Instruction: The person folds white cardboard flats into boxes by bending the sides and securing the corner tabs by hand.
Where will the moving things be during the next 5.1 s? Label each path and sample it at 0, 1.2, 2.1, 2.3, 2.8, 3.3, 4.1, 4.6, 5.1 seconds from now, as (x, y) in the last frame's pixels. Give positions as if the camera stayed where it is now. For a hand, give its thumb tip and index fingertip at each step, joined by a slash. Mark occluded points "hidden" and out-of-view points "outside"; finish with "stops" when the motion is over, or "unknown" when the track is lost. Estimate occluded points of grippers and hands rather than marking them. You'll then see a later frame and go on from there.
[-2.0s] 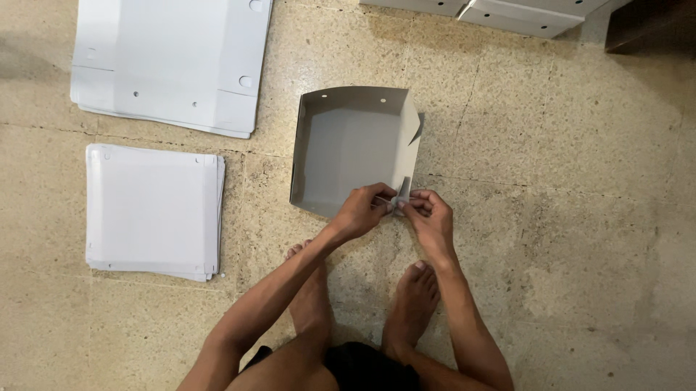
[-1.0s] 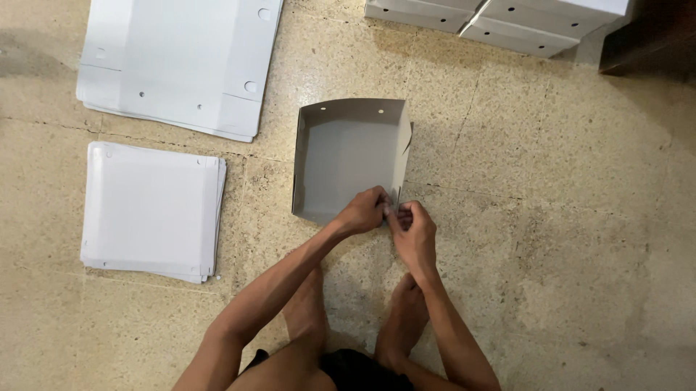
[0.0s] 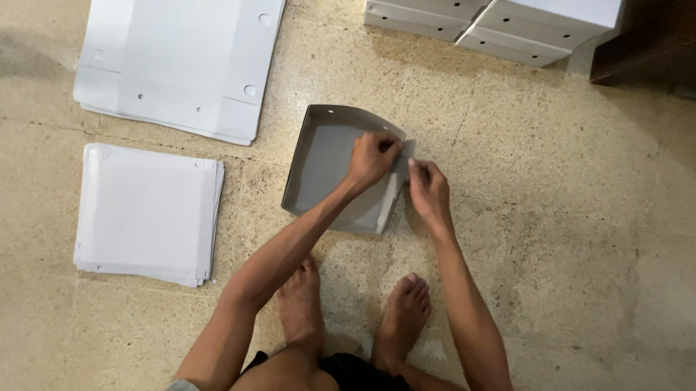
open cardboard box with grey interior: (344, 171) (339, 174) (335, 169) (354, 159) (368, 161) (368, 156) stops
left hand: (401, 146)/(403, 142) (400, 156)/(396, 159) (400, 177)/(399, 176) (397, 200)/(401, 203) (332, 212)/(290, 183) (326, 204)/(319, 173) stops
right hand: (413, 157)/(411, 165) (394, 159)/(397, 168) (435, 173)/(414, 171) (425, 193)/(430, 174) (388, 222)/(417, 189) (393, 214)/(407, 188) stops

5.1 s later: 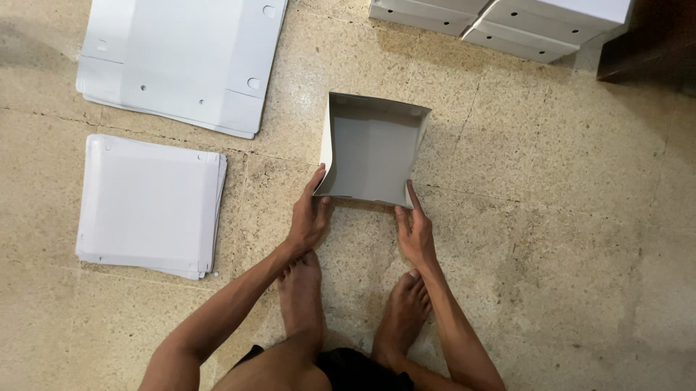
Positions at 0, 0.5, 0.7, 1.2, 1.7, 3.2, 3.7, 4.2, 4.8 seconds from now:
open cardboard box with grey interior: (372, 150) (374, 150) (367, 139) (364, 143) (370, 143) (378, 132) (373, 139) stops
square white and grey cardboard lid flat: (149, 204) (149, 204) (149, 204) (149, 204) (149, 204) (149, 204) (149, 204) (145, 209) (139, 216)
left hand: (328, 197)/(325, 170) (330, 190)/(309, 158) (321, 174)/(290, 148) (327, 204)/(310, 154) (333, 198)/(321, 158) (288, 184)/(278, 164) (222, 176)/(206, 154) (214, 170)/(196, 156) (178, 186)/(158, 158)
right hand: (399, 210)/(411, 184) (391, 218)/(410, 194) (356, 233)/(374, 202) (405, 199)/(439, 166) (400, 203)/(415, 177) (389, 201)/(423, 180) (390, 207)/(419, 186) stops

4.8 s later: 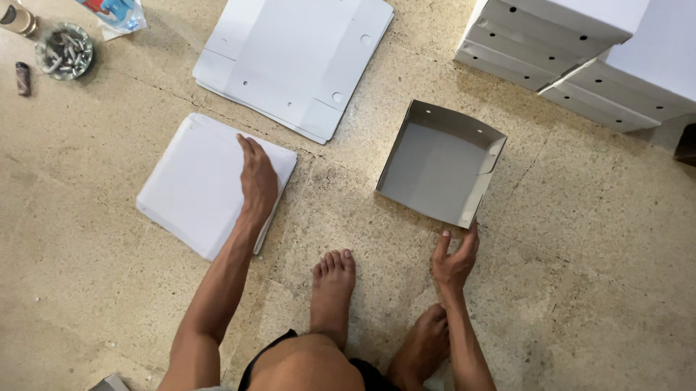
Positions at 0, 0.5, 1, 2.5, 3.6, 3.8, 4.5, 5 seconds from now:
open cardboard box with grey interior: (442, 164) (442, 164) (442, 164) (423, 136) (430, 135) (430, 135) (419, 123) (410, 100)
square white and grey cardboard lid flat: (215, 188) (205, 187) (200, 185) (259, 185) (423, 268) (433, 275) (485, 252) (452, 230)
left hand: (260, 168)/(251, 141) (269, 181)/(238, 153) (264, 194)/(256, 162) (205, 62)/(219, 117) (442, 198)/(449, 183) (411, 215)/(408, 188) (414, 180)/(418, 181) (456, 273)/(467, 257)
right hand: (445, 232)/(473, 217) (446, 232)/(472, 218) (445, 234)/(469, 218) (441, 208)/(465, 185) (497, 256)/(498, 249) (510, 263)/(512, 257) (552, 294)/(556, 295) (486, 289)/(489, 291)

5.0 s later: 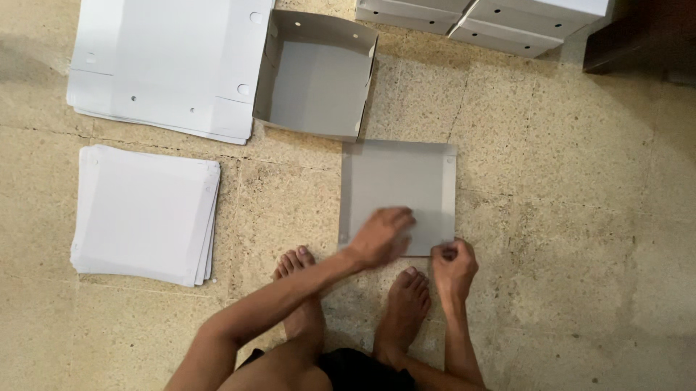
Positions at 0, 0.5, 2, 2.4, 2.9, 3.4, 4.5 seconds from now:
square white and grey cardboard lid flat: (398, 199) (392, 198) (389, 193) (383, 184) (380, 175) (378, 173) (371, 172)
left hand: (408, 242)/(415, 224) (430, 253)/(418, 247) (430, 243)/(419, 244) (423, 237)/(416, 236) (410, 238)/(410, 235) (407, 235)/(408, 232) (403, 234)/(402, 230)
right hand: (441, 248)/(445, 249) (441, 235)/(436, 255) (436, 236)/(435, 237) (426, 234)/(428, 231) (419, 234)/(423, 227) (411, 233)/(416, 228) (417, 228)/(412, 223)

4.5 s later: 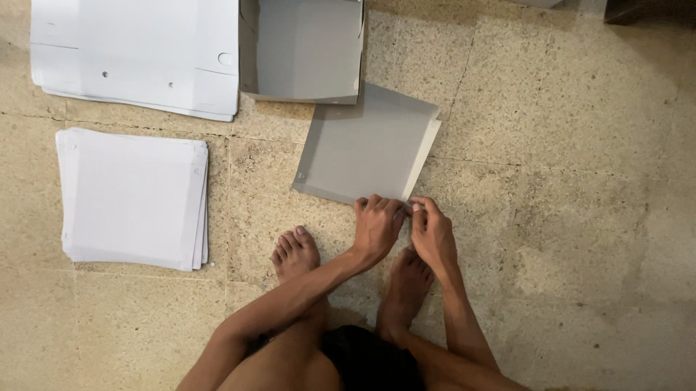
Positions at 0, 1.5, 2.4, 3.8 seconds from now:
square white and grey cardboard lid flat: (367, 147) (369, 177) (359, 182) (357, 182)
left hand: (403, 212)/(401, 207) (443, 142)/(439, 147) (423, 159)/(426, 152) (421, 163)/(425, 159)
right hand: (417, 207)/(411, 201) (443, 165)/(437, 164) (428, 157)/(424, 157) (423, 152)/(419, 153)

